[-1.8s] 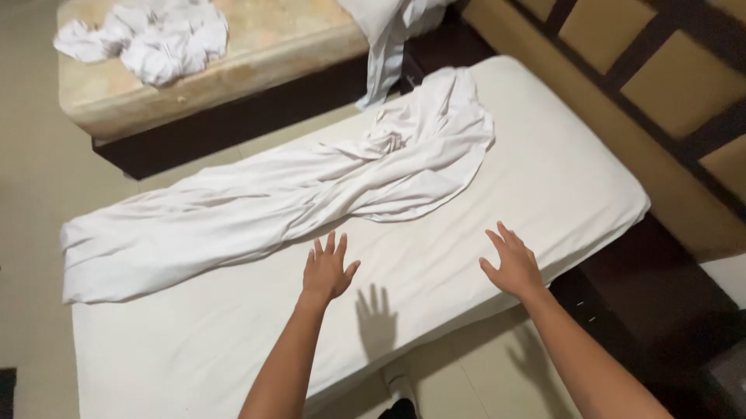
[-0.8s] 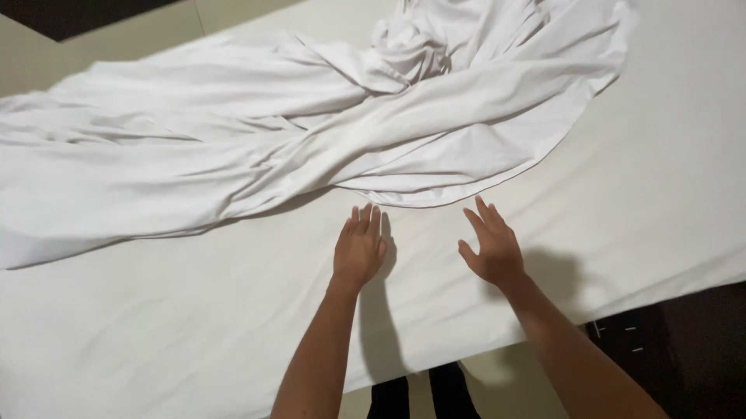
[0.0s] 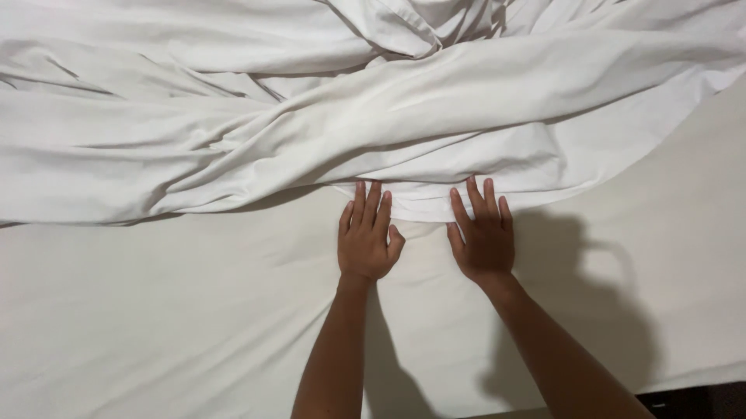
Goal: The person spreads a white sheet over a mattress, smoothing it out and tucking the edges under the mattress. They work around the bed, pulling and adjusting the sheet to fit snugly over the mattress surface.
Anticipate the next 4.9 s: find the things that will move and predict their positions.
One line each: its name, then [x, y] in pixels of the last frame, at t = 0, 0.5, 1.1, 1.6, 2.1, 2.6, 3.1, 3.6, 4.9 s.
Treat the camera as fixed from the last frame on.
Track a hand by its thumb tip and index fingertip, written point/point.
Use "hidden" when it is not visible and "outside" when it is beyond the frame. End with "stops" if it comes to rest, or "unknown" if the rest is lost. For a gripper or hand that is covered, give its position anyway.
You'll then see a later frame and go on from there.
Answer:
white flat bed sheet: [315, 116] [312, 121] [312, 100] [325, 112] [320, 122] [322, 132] [319, 119] [315, 106] [298, 137]
left hand: [390, 226]/[386, 191] [387, 229]/[381, 193] [382, 236]/[388, 224] [397, 340]/[397, 324] [402, 349]/[402, 326] [401, 357]/[403, 324] [400, 353]/[400, 330] [378, 338]/[377, 327] [366, 346]/[368, 347]
right hand: [451, 224]/[453, 190] [448, 227]/[446, 191] [456, 242]/[448, 212] [468, 330]/[459, 295] [472, 338]/[464, 304] [474, 345]/[465, 313] [468, 340]/[460, 308] [444, 327]/[436, 308] [442, 358]/[431, 345]

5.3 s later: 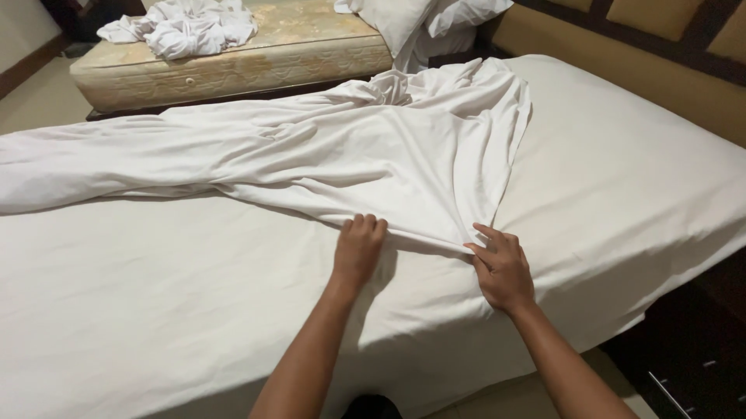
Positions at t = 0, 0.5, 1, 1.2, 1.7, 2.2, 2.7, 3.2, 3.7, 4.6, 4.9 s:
white flat bed sheet: [338, 145] [332, 149] [335, 151] [337, 153] [333, 151] [337, 152] [345, 164] [348, 152] [346, 133] [343, 129] [339, 130]
left hand: [376, 237]/[378, 232] [392, 288]/[389, 287] [395, 288]/[395, 280] [400, 288]/[395, 279] [379, 270]/[387, 256] [272, 243]/[270, 229] [388, 284]/[371, 249] [453, 232]/[439, 207] [448, 222]/[439, 197] stops
right hand: [474, 258]/[464, 248] [482, 254]/[471, 244] [434, 288]/[423, 250] [428, 284]/[410, 263] [441, 284]/[421, 266] [441, 273]/[424, 253] [433, 287]/[425, 254] [458, 232]/[461, 206] [476, 180]/[473, 161] [480, 171]/[470, 157] [484, 171]/[474, 162]

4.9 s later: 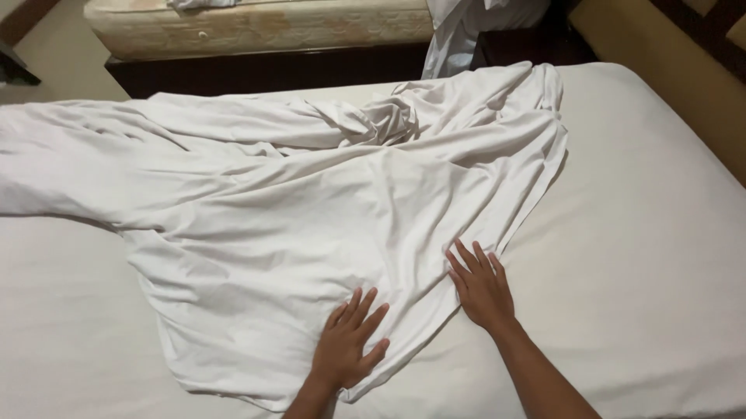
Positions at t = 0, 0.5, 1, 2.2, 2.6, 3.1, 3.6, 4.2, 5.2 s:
white flat bed sheet: [291, 198] [294, 198] [307, 218] [332, 234] [320, 238] [319, 241] [308, 250] [283, 259] [259, 260]
left hand: [384, 341]/[384, 305] [385, 328]/[395, 305] [476, 344]/[488, 326] [277, 370]/[270, 335] [279, 365]/[271, 333] [278, 365]/[268, 331] [288, 378]/[263, 334] [123, 377]/[98, 354] [129, 417]/[119, 379]
right hand: [453, 273]/[449, 254] [469, 278]/[465, 261] [567, 308]/[559, 292] [315, 403]/[304, 353] [310, 390]/[292, 355] [296, 393]/[288, 352] [326, 374]/[293, 346] [305, 400]/[259, 391] [239, 411]/[180, 388]

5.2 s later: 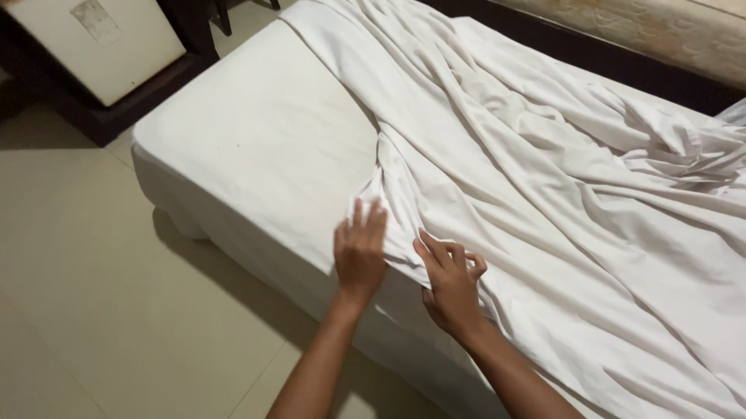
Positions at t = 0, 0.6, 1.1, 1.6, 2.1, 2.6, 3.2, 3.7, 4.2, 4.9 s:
white flat bed sheet: [536, 192] [530, 187] [539, 191] [538, 186] [541, 184] [548, 185] [555, 190] [557, 194] [515, 188] [447, 176]
left hand: [375, 237]/[385, 209] [296, 213]/[301, 192] [396, 260]/[417, 236] [364, 247]/[375, 218] [400, 264]/[416, 222] [413, 247]/[432, 226] [432, 236]/[424, 199] [420, 214]/[434, 185] [281, 209]/[288, 188] [165, 286]/[183, 252]
right hand: [437, 290]/[417, 244] [494, 277]/[473, 237] [442, 276]/[417, 238] [493, 264]/[505, 217] [489, 269]/[475, 223] [480, 279]/[511, 222] [526, 262]/[521, 232] [488, 279]/[486, 250] [417, 289]/[394, 255] [315, 301]/[285, 264]

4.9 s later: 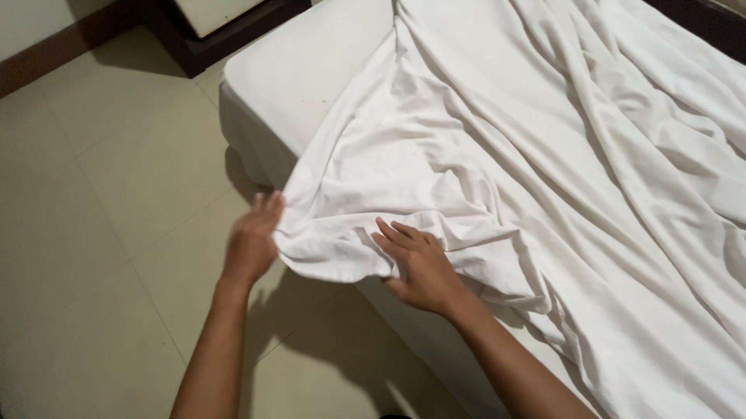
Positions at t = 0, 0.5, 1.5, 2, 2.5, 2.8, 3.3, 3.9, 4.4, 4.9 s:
white flat bed sheet: [571, 175] [594, 186] [607, 220] [613, 216] [607, 217] [595, 207] [587, 196] [649, 219] [681, 242] [699, 250]
left hand: [256, 227]/[276, 199] [441, 280]/[433, 226] [413, 269]/[415, 242] [491, 314]/[511, 303] [412, 313]/[431, 285] [496, 323]/[512, 291] outside outside outside outside
right hand: [398, 276]/[376, 233] [467, 279]/[480, 233] [453, 309]/[459, 268] [539, 346]/[522, 294] [445, 333]/[441, 291] [523, 345]/[537, 299] outside outside outside outside

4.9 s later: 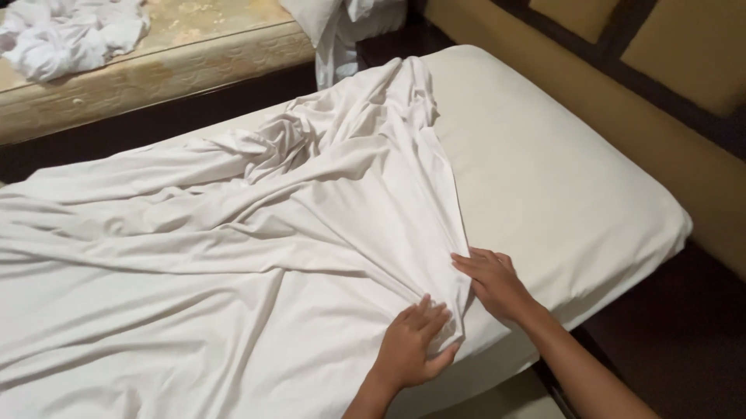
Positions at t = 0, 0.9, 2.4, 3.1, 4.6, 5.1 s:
white flat bed sheet: [233, 256] [264, 247] [272, 252] [327, 235] [324, 208] [311, 189]
left hand: [454, 349]/[449, 317] [489, 313]/[483, 293] [519, 320]/[529, 299] [619, 314]/[623, 298] [484, 229]/[474, 201] [475, 218]/[463, 192]
right hand: [474, 281]/[453, 266] [491, 281]/[479, 258] [538, 293]/[514, 273] [646, 299]/[615, 274] [505, 205]/[508, 176] [495, 201]/[505, 169]

